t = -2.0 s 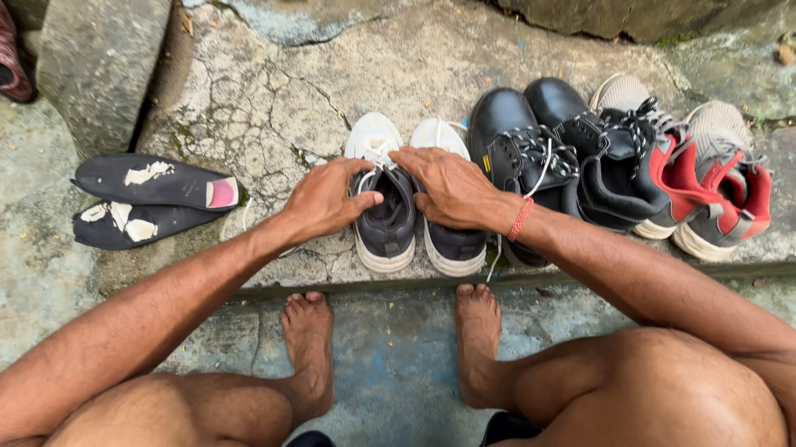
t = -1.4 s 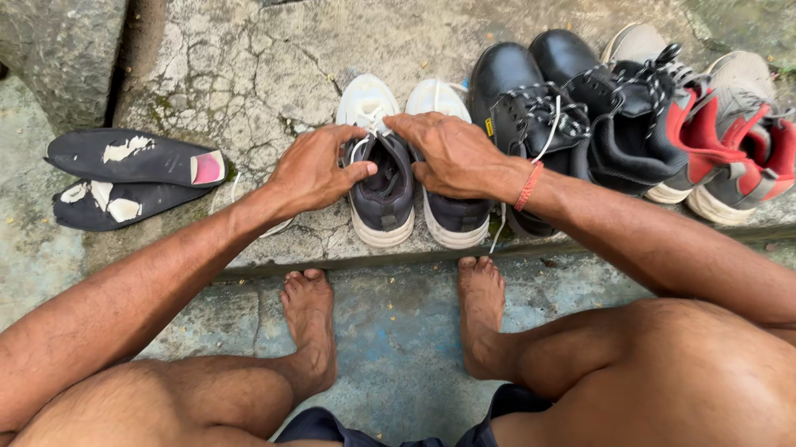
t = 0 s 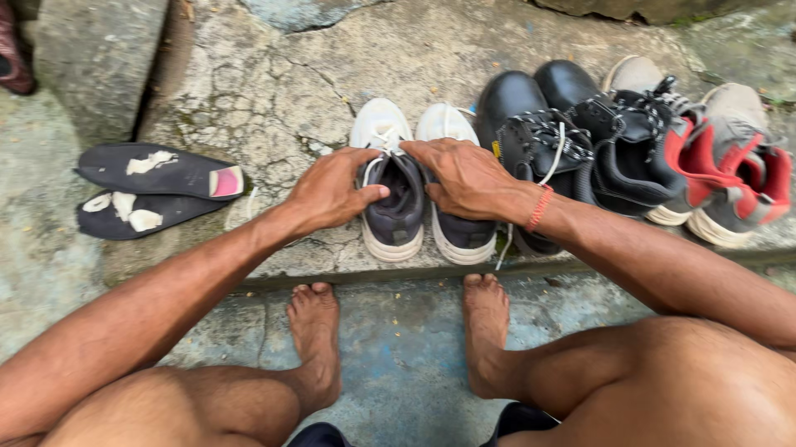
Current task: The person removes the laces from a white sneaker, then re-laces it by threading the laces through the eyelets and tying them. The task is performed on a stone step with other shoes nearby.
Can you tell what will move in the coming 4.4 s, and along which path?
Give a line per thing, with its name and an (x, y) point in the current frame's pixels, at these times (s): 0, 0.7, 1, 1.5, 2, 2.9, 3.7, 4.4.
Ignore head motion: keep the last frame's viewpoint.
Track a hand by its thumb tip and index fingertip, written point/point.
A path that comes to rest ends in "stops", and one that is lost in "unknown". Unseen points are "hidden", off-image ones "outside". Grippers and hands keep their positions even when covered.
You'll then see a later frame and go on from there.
left hand: (384, 195)/(375, 154) (384, 195)/(373, 153) (381, 194)/(371, 155) (382, 197)/(372, 155) (381, 192)/(368, 155) (370, 198)/(361, 157) (365, 201)/(353, 167) (350, 152)/(342, 156)
right hand: (435, 191)/(406, 143) (434, 190)/(406, 141) (436, 188)/(405, 141) (433, 193)/(403, 142) (434, 189)/(411, 140) (434, 193)/(416, 142) (439, 190)/(430, 142) (452, 128)/(442, 104)

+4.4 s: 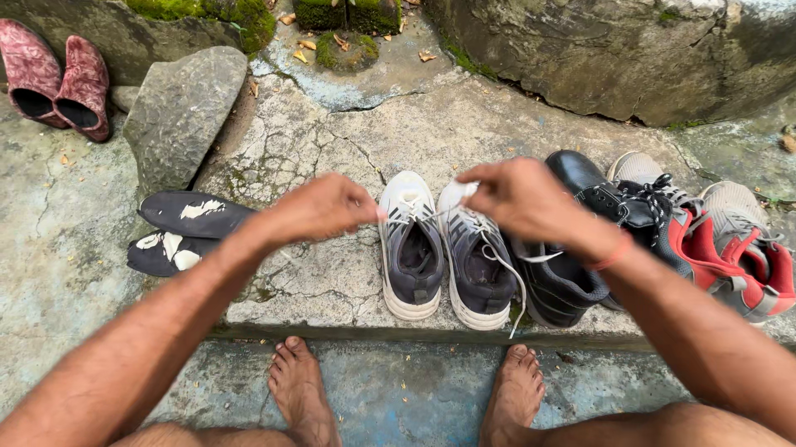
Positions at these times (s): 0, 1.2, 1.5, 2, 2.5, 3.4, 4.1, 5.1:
white shoelace: (412, 210) (431, 214) (422, 212) (417, 219) (411, 208) (404, 209) (409, 206) (413, 202)
left hand: (382, 218)/(373, 220) (419, 226)/(422, 220) (415, 214)/(416, 215) (413, 221)/(407, 217) (400, 207)/(399, 208) (402, 228)/(400, 234) stops
right hand: (471, 205)/(463, 184) (437, 215)/(428, 204) (432, 217)/(420, 207) (421, 216)/(419, 215) (424, 203)/(428, 201) (414, 221)/(412, 213) (423, 213)/(430, 206) (430, 196)/(430, 194)

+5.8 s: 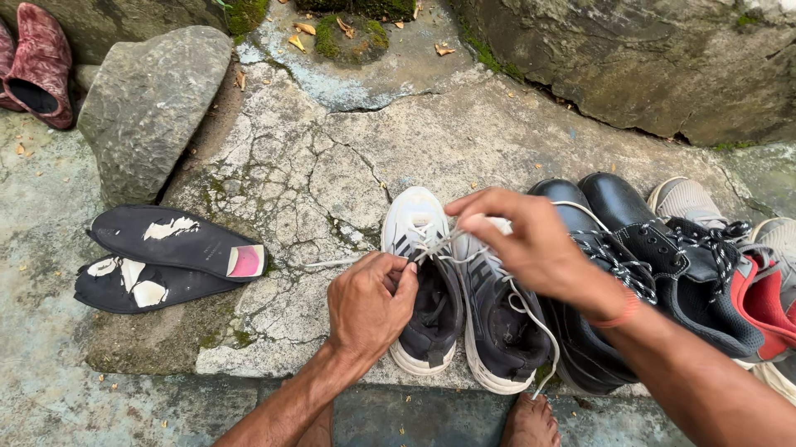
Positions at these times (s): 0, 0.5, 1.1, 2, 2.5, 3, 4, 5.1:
white and dark grey sneaker: (423, 281) (425, 294) (423, 297) (432, 295) (428, 298) (424, 297) stops
white shoelace: (433, 247) (437, 272) (442, 265) (451, 262) (445, 265) (427, 251) (432, 271) (425, 268)
left hand: (410, 271)/(406, 272) (411, 290)/(406, 287) (412, 292)/(407, 288) (436, 289)/(437, 279) (442, 274)/(442, 266) (425, 300)/(406, 286) (412, 296)/(410, 245) (415, 292)/(413, 263)
right hand: (465, 225)/(459, 231) (490, 289)/(489, 285) (502, 240)/(486, 248) (541, 235)/(520, 225) (445, 288)/(455, 271) (431, 279)/(441, 277) (445, 314)/(463, 312) (432, 272)/(426, 263)

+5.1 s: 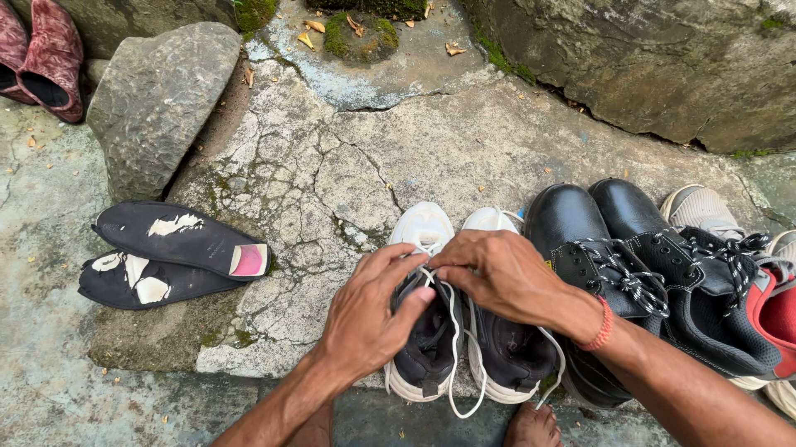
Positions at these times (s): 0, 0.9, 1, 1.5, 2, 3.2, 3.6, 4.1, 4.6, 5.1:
white shoelace: (430, 271) (428, 269) (428, 263) (427, 266) (436, 268) hidden (443, 267) (440, 272) (446, 277) (439, 282)
left hand: (420, 295)/(418, 265) (406, 304)/(408, 256) (405, 303)/(409, 256) (406, 304)/(410, 258) (408, 307)/(409, 262) (413, 304)/(409, 265) (411, 305)/(415, 259) (405, 306)/(409, 263) (400, 306)/(412, 268) (415, 298)/(421, 278)
right hand: (438, 275)/(432, 266) (434, 279)/(429, 263) (453, 253)/(451, 249) (437, 292)/(439, 259) (486, 213)/(470, 233) unknown

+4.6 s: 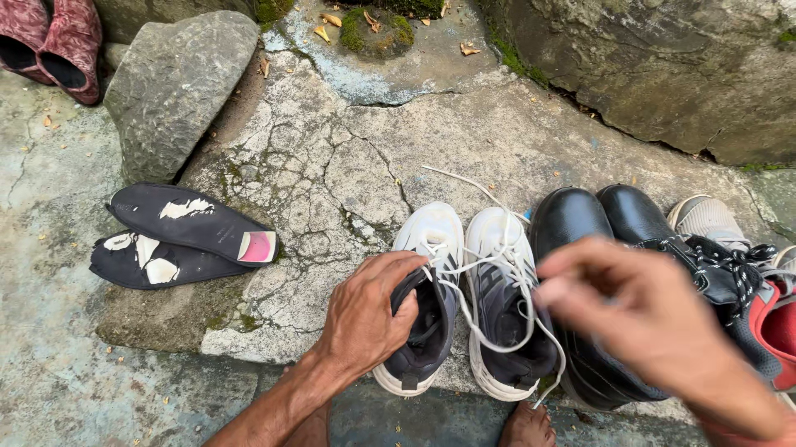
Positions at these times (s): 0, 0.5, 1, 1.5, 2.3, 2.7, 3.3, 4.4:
white and dark grey sneaker: (424, 300) (421, 302) (423, 303) (422, 302) (417, 299) (419, 298) (423, 285) (413, 271)
white shoelace: (453, 272) (445, 277) (446, 273) (449, 273) (449, 272) (444, 267) (429, 256) (417, 253)
left hand: (406, 298)/(419, 261) (421, 291)/(428, 272) (427, 284)/(428, 274) (428, 283)/(430, 272) (423, 292)/(426, 269) (422, 285)/(417, 272) (418, 260)/(407, 265) (368, 257)/(382, 288)
right hand: (545, 302)/(543, 289) (472, 335)/(481, 326) (610, 332)/(607, 282) (446, 325)/(462, 288) (483, 278)/(460, 287) (462, 329)/(474, 312) (452, 270)/(467, 272) (463, 257)/(474, 262)

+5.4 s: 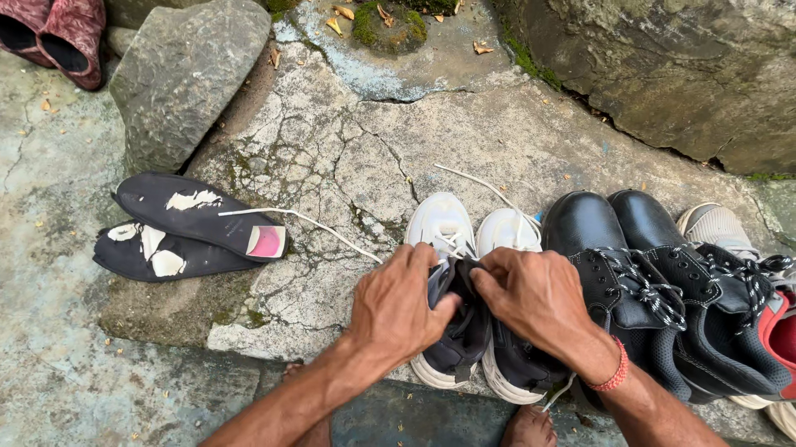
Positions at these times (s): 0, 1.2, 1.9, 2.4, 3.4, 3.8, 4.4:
left hand: (447, 298)/(424, 268) (417, 271)/(419, 273) (420, 275)/(410, 269) (418, 276)/(410, 264) (388, 257)/(390, 266) (356, 241)/(356, 246) (369, 267)/(365, 267)
right hand: (478, 275)/(489, 272) (444, 270)/(452, 263) (490, 311)/(491, 294) (492, 289)/(483, 254) (666, 329)/(672, 320) (672, 329)/(680, 323) (672, 349)/(675, 343)

